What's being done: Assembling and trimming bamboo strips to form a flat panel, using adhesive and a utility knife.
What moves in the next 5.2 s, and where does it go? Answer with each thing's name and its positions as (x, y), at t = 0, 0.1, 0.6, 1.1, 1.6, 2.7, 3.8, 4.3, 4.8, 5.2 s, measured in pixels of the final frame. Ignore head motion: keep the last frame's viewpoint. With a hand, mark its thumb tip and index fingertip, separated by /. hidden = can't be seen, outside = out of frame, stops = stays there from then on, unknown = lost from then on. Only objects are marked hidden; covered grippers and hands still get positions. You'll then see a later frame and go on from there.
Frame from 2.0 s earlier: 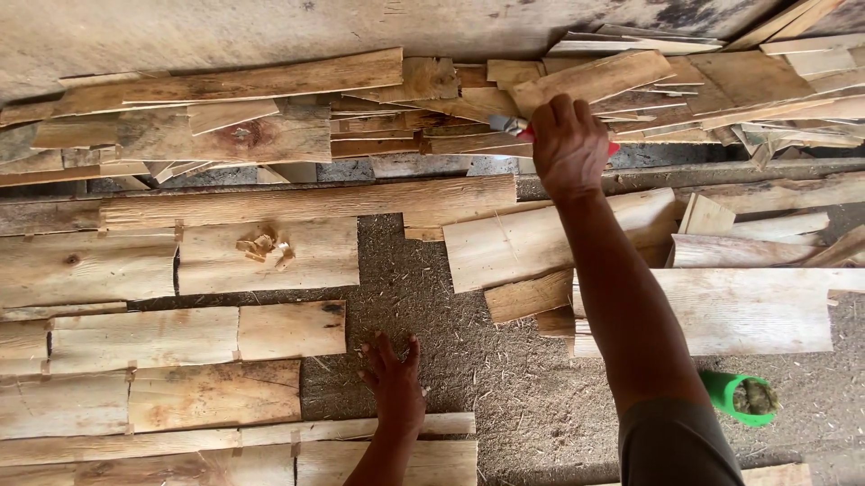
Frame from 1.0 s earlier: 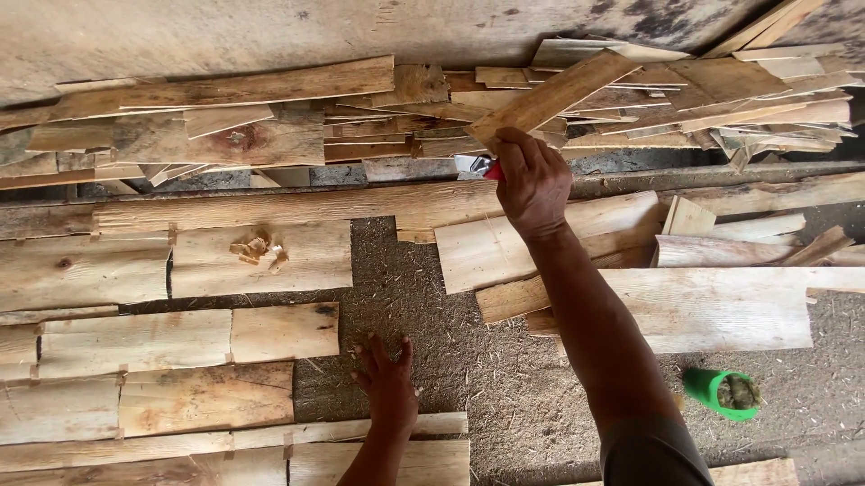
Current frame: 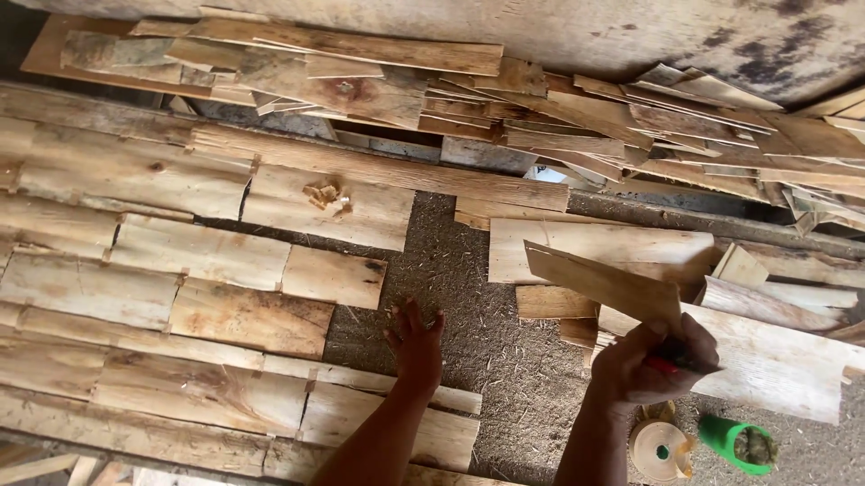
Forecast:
red utility knife: (666, 364) (664, 358) (536, 372) (486, 374) (447, 411) (438, 256) (433, 247) (434, 248) (432, 248) (430, 255)
short rectangular veneer piece: (603, 286) (595, 287) (486, 288) (427, 299) (429, 309) (435, 277) stops
left hand: (427, 339)/(438, 307) (429, 337)/(438, 306) (436, 335)/(432, 304) (365, 337)/(365, 324) (417, 318)/(417, 305) (431, 343)/(425, 286) stops
right hand: (667, 323)/(679, 325) (654, 326)/(662, 328) (533, 345)/(540, 339) (474, 350)/(483, 347) (441, 382)/(448, 379) (438, 265)/(440, 244) (436, 268)/(435, 238) (441, 270)/(436, 239) (440, 269)/(436, 238) (430, 278)/(434, 245)

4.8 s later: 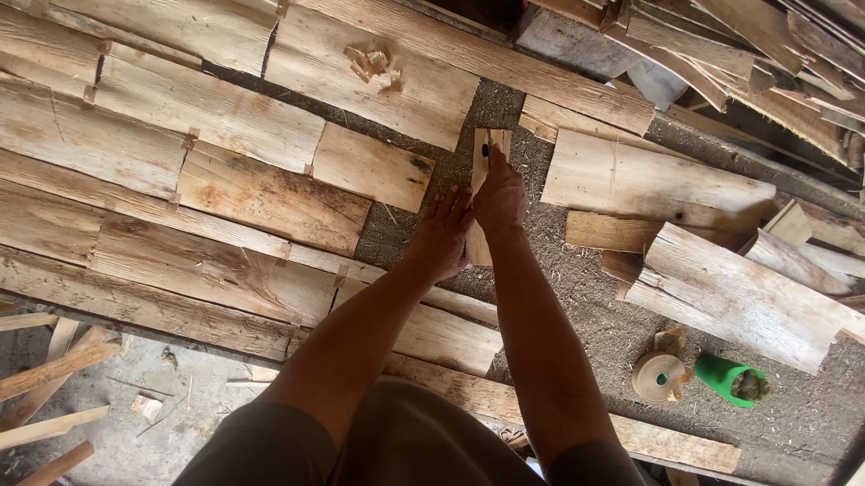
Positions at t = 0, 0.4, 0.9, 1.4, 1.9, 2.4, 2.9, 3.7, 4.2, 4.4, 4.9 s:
red utility knife: (489, 159) (487, 168) (488, 184) (485, 194) (483, 212) (482, 227) (485, 256) (482, 277) (483, 293) (495, 273) (488, 210)
right hand: (495, 185)/(496, 148) (481, 194)/(493, 157) (488, 197)/(492, 172) (490, 208)/(492, 183) (487, 231)/(490, 203) (488, 248)/(489, 218) (491, 265)/(489, 244) (493, 291)/(486, 265) (491, 309)/(482, 282) (500, 283)/(492, 258) (493, 223)/(492, 200)

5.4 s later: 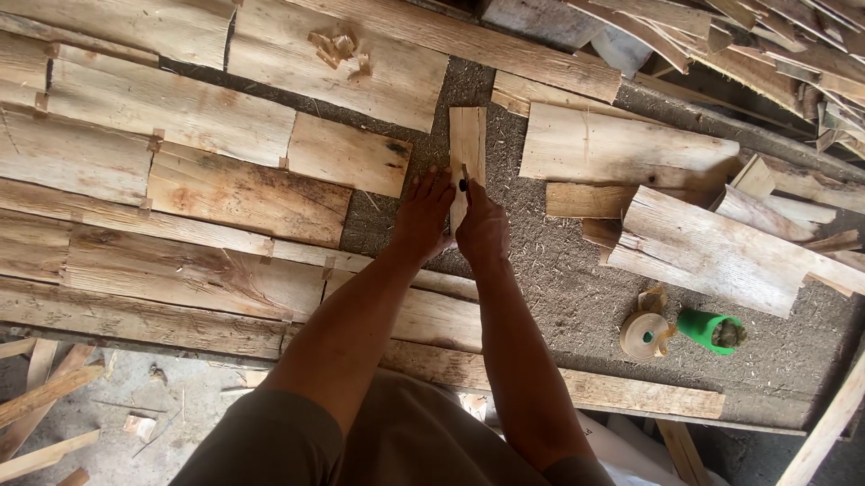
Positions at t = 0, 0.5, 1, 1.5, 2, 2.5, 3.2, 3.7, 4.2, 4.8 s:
red utility knife: (466, 193) (469, 247) (515, 255) (524, 258) stops
narrow veneer strip: hidden (456, 174) (458, 177) (457, 175) (468, 174) (280, 181) (248, 99) (244, 99) (245, 100) (256, 103)
left hand: (456, 245)/(450, 187) (456, 243)/(452, 187) (457, 248)/(454, 185) (423, 264)/(423, 256) (325, 239)/(322, 227) (287, 170)/(293, 161) (200, 110)/(164, 78) (205, 107)/(181, 92) (196, 105)/(176, 78) (196, 107)/(178, 79)
right hand: (474, 208)/(470, 185) (480, 259)/(472, 235) (514, 268)/(510, 240) (468, 240)/(482, 230) (469, 239)/(478, 241) (350, 228)/(349, 218) (324, 132)/(321, 119) (314, 120)/(309, 102) (314, 121)/(310, 107) (337, 127)/(336, 116)

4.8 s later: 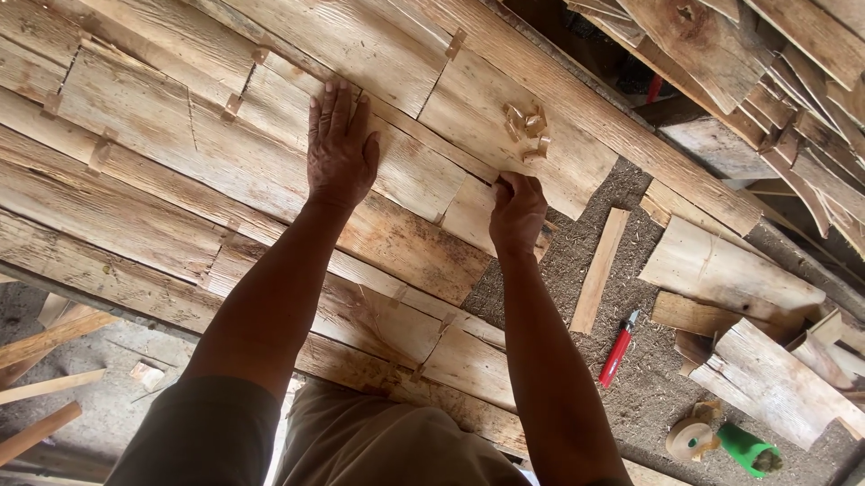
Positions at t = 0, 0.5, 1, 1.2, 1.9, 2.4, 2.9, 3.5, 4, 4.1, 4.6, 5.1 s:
narrow veneer strip: (432, 140) (432, 141) (431, 141) (430, 141) (427, 134) (429, 124) (422, 125) stops
left hand: (376, 129)/(362, 92) (374, 130)/(362, 94) (373, 130)/(360, 97) (373, 129)/(359, 97) (381, 131)/(375, 99) (443, 161)/(384, 103) (450, 172)/(383, 102) (454, 187)/(384, 104) stops
right hand: (498, 185)/(502, 176) (494, 181)/(498, 176) (494, 181)/(495, 175) (493, 183)/(493, 177) (483, 193)/(492, 164) (485, 199)/(500, 164) (520, 236)/(552, 224) (527, 235)/(549, 232) (543, 224)/(554, 224) (543, 225)/(555, 224) (534, 227)/(545, 223) (441, 275)/(458, 235)

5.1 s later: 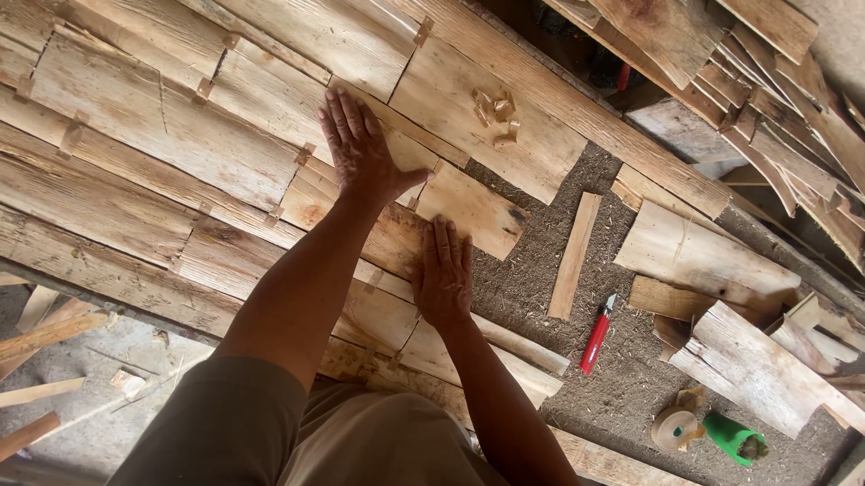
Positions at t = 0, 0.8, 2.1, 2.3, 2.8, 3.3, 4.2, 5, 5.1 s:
red utility knife: (597, 336) (603, 316) (335, 63) (333, 61) (324, 56) (341, 64) (315, 36) (317, 21) (323, 36)
narrow veneer strip: (400, 123) (368, 90) stops
left hand: (429, 172)/(356, 96) (427, 164)/(353, 92) (383, 118)/(341, 75) (382, 119)/(343, 71) (388, 117)/(342, 70) stops
right hand: (416, 263)/(430, 223) (589, 311)/(608, 310) (367, 86)/(365, 72) (366, 83)/(366, 71) (365, 84)/(363, 66) (389, 98)/(383, 76) (368, 71)/(367, 56) (394, 59)/(392, 55) (400, 73)/(394, 65)

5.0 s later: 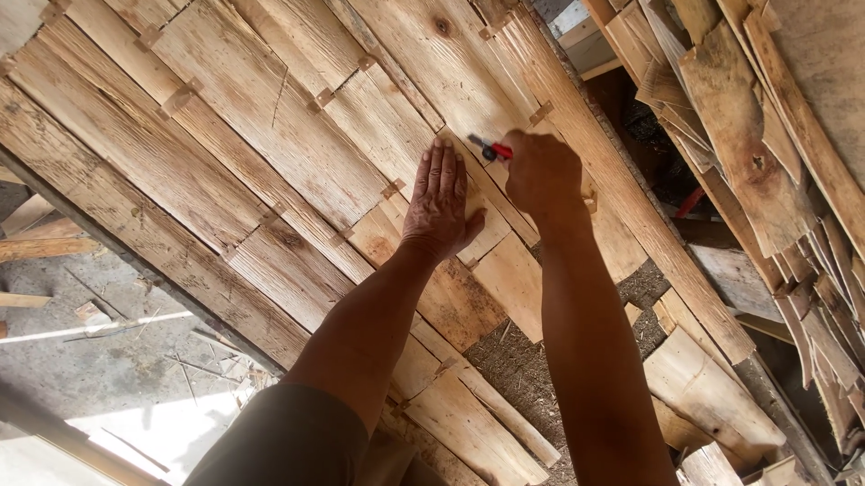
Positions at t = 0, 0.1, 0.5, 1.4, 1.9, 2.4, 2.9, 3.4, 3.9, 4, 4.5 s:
red utility knife: (501, 151) (497, 161) (495, 173) (456, 134) (479, 148) (591, 373) (605, 415) (600, 431) stops
small piece of brown tape: hidden hidden hidden hidden hidden hidden (579, 241) (590, 243) (600, 303) (584, 335) (562, 471)
right hand: (511, 162)/(509, 156) (511, 174)/(506, 164) (507, 181)/(504, 177) (455, 147)/(470, 130) (476, 169)/(496, 148) (573, 372)/(589, 374) (598, 393)/(609, 405) (588, 242)/(600, 232) (598, 291)/(600, 294) (585, 328)/(587, 328) (570, 462)/(574, 460)

